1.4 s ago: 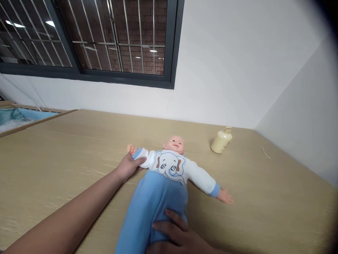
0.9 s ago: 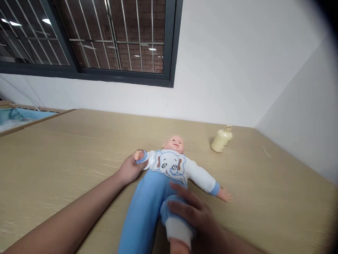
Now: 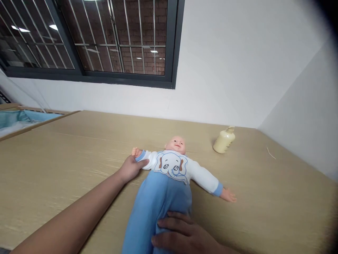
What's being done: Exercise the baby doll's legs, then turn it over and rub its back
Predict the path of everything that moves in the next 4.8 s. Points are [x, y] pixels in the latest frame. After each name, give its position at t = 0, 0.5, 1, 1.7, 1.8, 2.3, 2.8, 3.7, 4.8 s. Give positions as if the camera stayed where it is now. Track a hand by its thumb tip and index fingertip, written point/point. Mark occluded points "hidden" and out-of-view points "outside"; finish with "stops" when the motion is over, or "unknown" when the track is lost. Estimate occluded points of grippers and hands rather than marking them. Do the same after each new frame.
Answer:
left hand: [150, 160]/[148, 159] [149, 160]/[146, 161] [152, 164]/[151, 162] [151, 161]/[148, 163] [151, 161]/[148, 163] [151, 160]/[148, 163] [152, 160]/[148, 163] [146, 154]/[147, 152] [151, 161]/[150, 163]
right hand: outside/[156, 243] [172, 253]/[164, 234] [180, 201]/[179, 190] outside/[159, 239] [167, 248]/[156, 239] [160, 253]/[156, 246] [181, 216]/[176, 193] outside/[153, 250] [180, 235]/[175, 208]

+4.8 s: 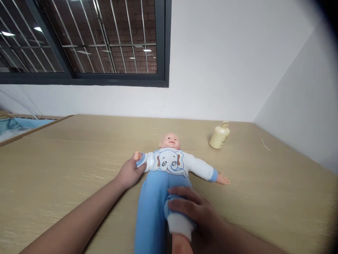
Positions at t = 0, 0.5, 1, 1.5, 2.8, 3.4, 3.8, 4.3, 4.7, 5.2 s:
left hand: [147, 162]/[145, 164] [145, 159]/[142, 162] [146, 162]/[145, 163] [149, 165]/[145, 164] [145, 163]/[144, 164] [147, 165]/[146, 164] [142, 158]/[141, 158] [133, 152]/[134, 152] [129, 161]/[130, 162] [137, 160]/[136, 160]
right hand: [176, 233]/[169, 207] [166, 252]/[152, 242] [175, 244]/[172, 211] [181, 202]/[177, 187] [187, 203]/[181, 181] [179, 214]/[176, 200] outside outside [191, 181]/[200, 191] [187, 174]/[185, 180]

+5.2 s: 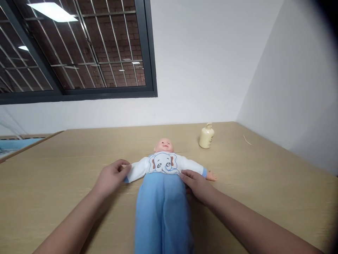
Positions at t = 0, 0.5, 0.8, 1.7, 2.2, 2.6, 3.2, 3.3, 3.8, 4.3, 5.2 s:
baby doll in blue overalls: [163, 180] [164, 181] [165, 179] [159, 188] [165, 182] [169, 176] [172, 178] [171, 178] [171, 180] [169, 179] [166, 175]
left hand: [133, 167]/[132, 168] [160, 167]/[151, 158] [163, 167]/[154, 157] unknown
right hand: [179, 174]/[179, 180] [178, 178]/[176, 172] [179, 177]/[176, 170] [186, 189]/[170, 175] [186, 177]/[178, 164] [186, 172]/[182, 166] [185, 174]/[185, 178] [185, 174]/[188, 181] [185, 178]/[186, 169] [182, 190]/[169, 181] [174, 181]/[168, 171]

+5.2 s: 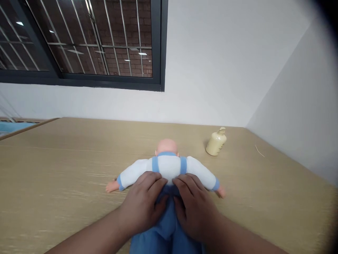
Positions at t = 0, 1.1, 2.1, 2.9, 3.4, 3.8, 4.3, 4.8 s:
baby doll in blue overalls: [168, 188] [169, 188] [168, 190] [170, 192] [169, 193] [169, 193] [166, 194] [167, 190]
left hand: [163, 195]/[168, 183] [163, 196]/[170, 177] [163, 196]/[171, 171] [163, 198]/[169, 169] [165, 197]/[168, 165] [161, 184]/[158, 162] [155, 189]/[143, 200] [162, 198]/[154, 191]
right hand: [178, 197]/[171, 184] [177, 198]/[170, 177] [179, 200]/[171, 171] [178, 200]/[174, 168] [176, 199]/[173, 165] [178, 191]/[178, 166] [176, 196]/[183, 164] [176, 193]/[187, 163]

